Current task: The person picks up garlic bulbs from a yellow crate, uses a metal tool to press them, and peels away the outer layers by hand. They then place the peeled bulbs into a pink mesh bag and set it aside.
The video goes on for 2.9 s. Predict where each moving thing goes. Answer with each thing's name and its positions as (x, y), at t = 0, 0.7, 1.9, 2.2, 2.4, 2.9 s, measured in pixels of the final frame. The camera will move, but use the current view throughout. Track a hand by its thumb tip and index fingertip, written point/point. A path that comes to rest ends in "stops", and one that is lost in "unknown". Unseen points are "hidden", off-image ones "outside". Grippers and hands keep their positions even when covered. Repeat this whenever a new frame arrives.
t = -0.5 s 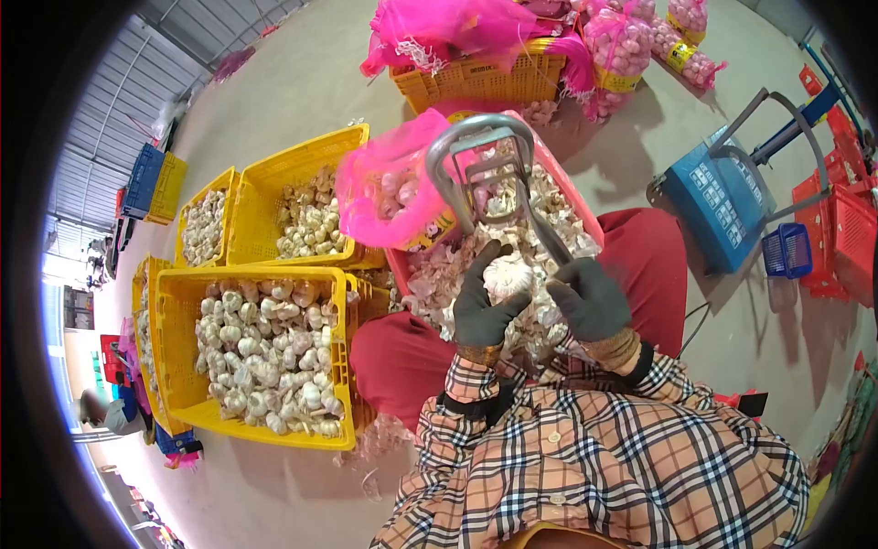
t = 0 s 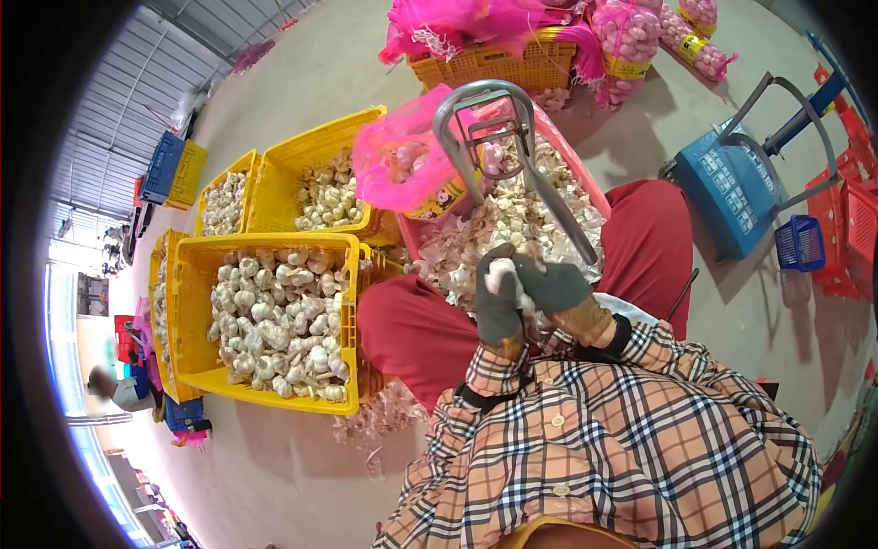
white garlic bulb: (502, 280) (494, 271) (503, 233) (494, 249) (494, 239) (487, 264)
left hand: (509, 271)/(503, 247) (457, 245)/(457, 228) (524, 325)/(528, 307) (478, 263)/(460, 234) (503, 279)/(494, 260) (499, 282)/(477, 234)
right hand: (521, 290)/(511, 263) (483, 275)/(475, 261) (515, 209)/(494, 222) (504, 230)/(494, 229) (506, 238)/(497, 226) (490, 251)/(485, 252)

